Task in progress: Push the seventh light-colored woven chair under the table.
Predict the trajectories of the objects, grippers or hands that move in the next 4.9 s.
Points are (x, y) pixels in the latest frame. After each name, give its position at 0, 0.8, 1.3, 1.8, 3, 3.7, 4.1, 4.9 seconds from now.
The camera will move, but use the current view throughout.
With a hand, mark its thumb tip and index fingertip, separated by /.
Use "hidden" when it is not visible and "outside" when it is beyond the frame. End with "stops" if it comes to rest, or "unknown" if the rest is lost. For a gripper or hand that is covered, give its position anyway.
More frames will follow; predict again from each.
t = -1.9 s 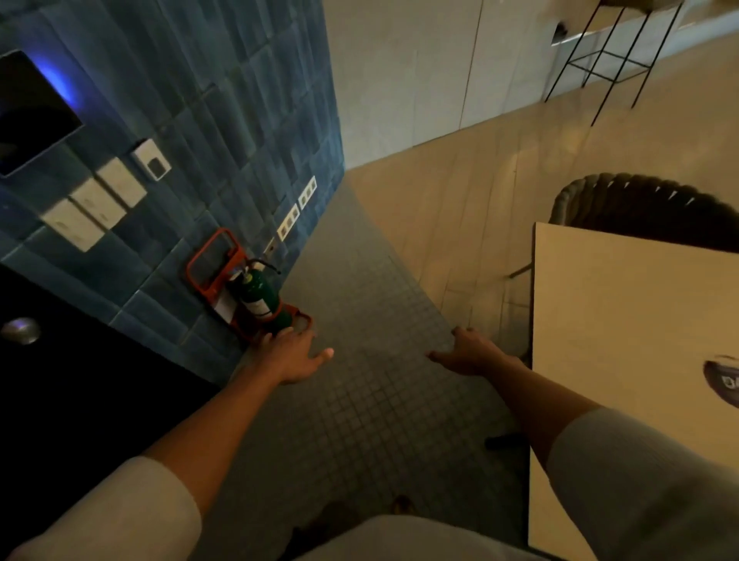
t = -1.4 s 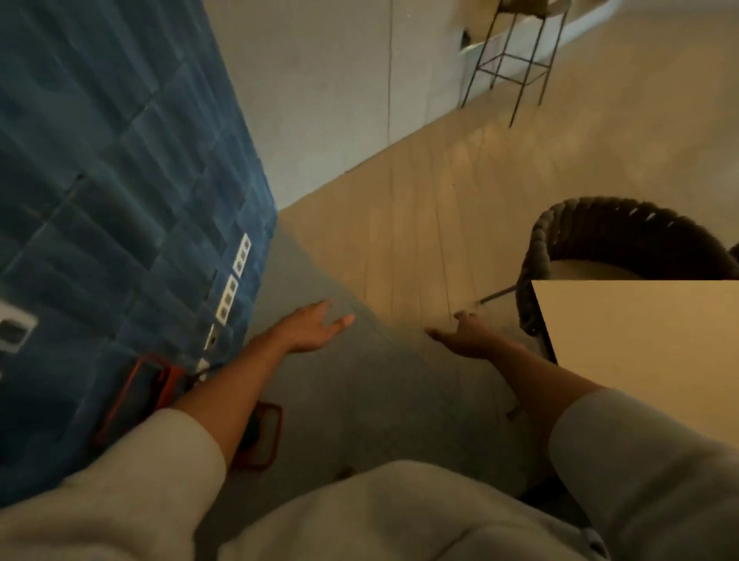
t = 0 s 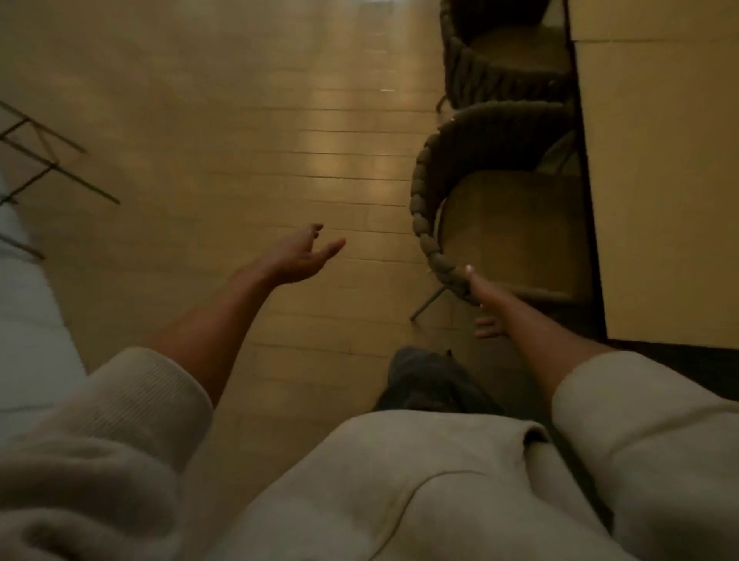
light-colored woven chair: (506, 214) (506, 214) (484, 193) (477, 208) (480, 188) (479, 192) (482, 190) (487, 190)
left hand: (345, 240)/(323, 224) (495, 93)/(489, 90) (503, 101)/(510, 89) (492, 127)/(502, 112) (492, 108)/(496, 94) (491, 113)/(496, 100) (491, 112)/(501, 99) (498, 112)/(505, 100)
right hand: (465, 264)/(482, 287) (525, 242)/(515, 304) (478, 240)/(477, 279) (486, 275)/(491, 303) (481, 256)/(500, 283) (483, 260)/(498, 289) (481, 264)/(497, 287) (484, 272)/(501, 294)

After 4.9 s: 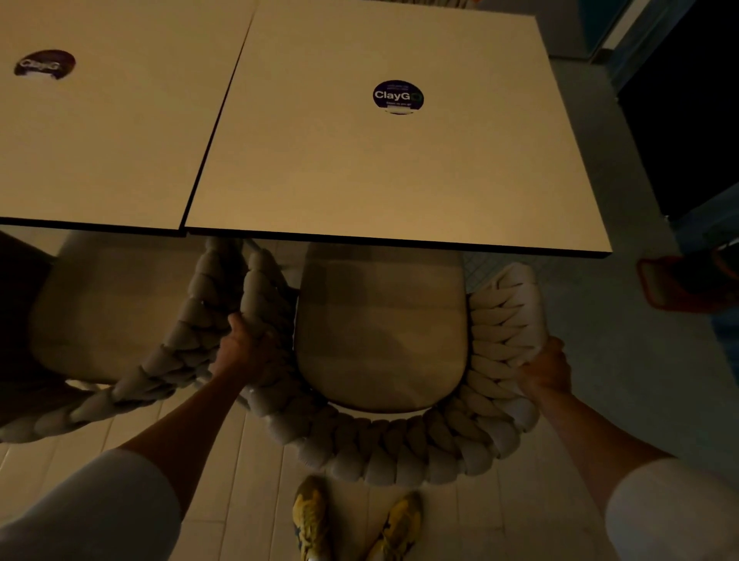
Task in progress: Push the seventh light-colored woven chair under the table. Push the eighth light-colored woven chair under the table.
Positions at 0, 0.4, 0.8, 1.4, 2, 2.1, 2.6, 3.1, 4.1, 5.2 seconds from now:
light-colored woven chair: (106, 327) (106, 327) (106, 327) (106, 327) (106, 327) (106, 327) (106, 327) (106, 327) (91, 316) (144, 340)
left hand: (270, 332)/(244, 320) (274, 329)/(243, 315) (277, 329)/(246, 318) (279, 333)/(243, 314) (263, 392)/(254, 384) (252, 407)/(236, 387) (83, 489)/(81, 459) outside outside outside
right hand: (519, 366)/(546, 348) (523, 364)/(547, 344) (523, 360)/(546, 340) (517, 363)/(549, 340) (396, 396)/(419, 386) (370, 401)/(409, 375) (289, 476)/(379, 421) outside (29, 356)/(125, 365) (151, 342)/(191, 331)

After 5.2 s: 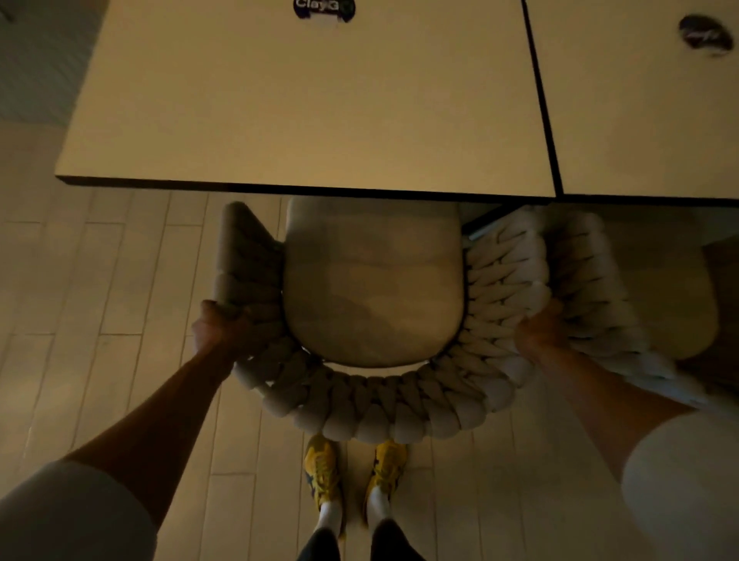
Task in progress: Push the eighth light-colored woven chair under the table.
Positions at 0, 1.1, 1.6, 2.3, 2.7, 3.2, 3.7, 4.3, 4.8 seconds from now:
light-colored woven chair: (375, 310) (370, 316) (369, 321) (368, 320) (365, 324) (361, 325) (363, 322) (366, 309) (367, 307)
left hand: (245, 310)/(233, 309) (241, 324)/(223, 321) (239, 328)/(220, 324) (217, 320)/(210, 328) (210, 332)/(205, 338) (214, 336)/(202, 342) (225, 330)/(202, 333) (226, 321)/(205, 321) (231, 317)/(201, 298)
right hand: (522, 314)/(557, 302) (515, 320)/(544, 306) (515, 323)/(542, 315) (513, 328)/(541, 317) (508, 332)/(536, 320) (504, 336)/(531, 324) (506, 331)/(536, 317) (506, 331)/(539, 316) (508, 328)/(543, 314)

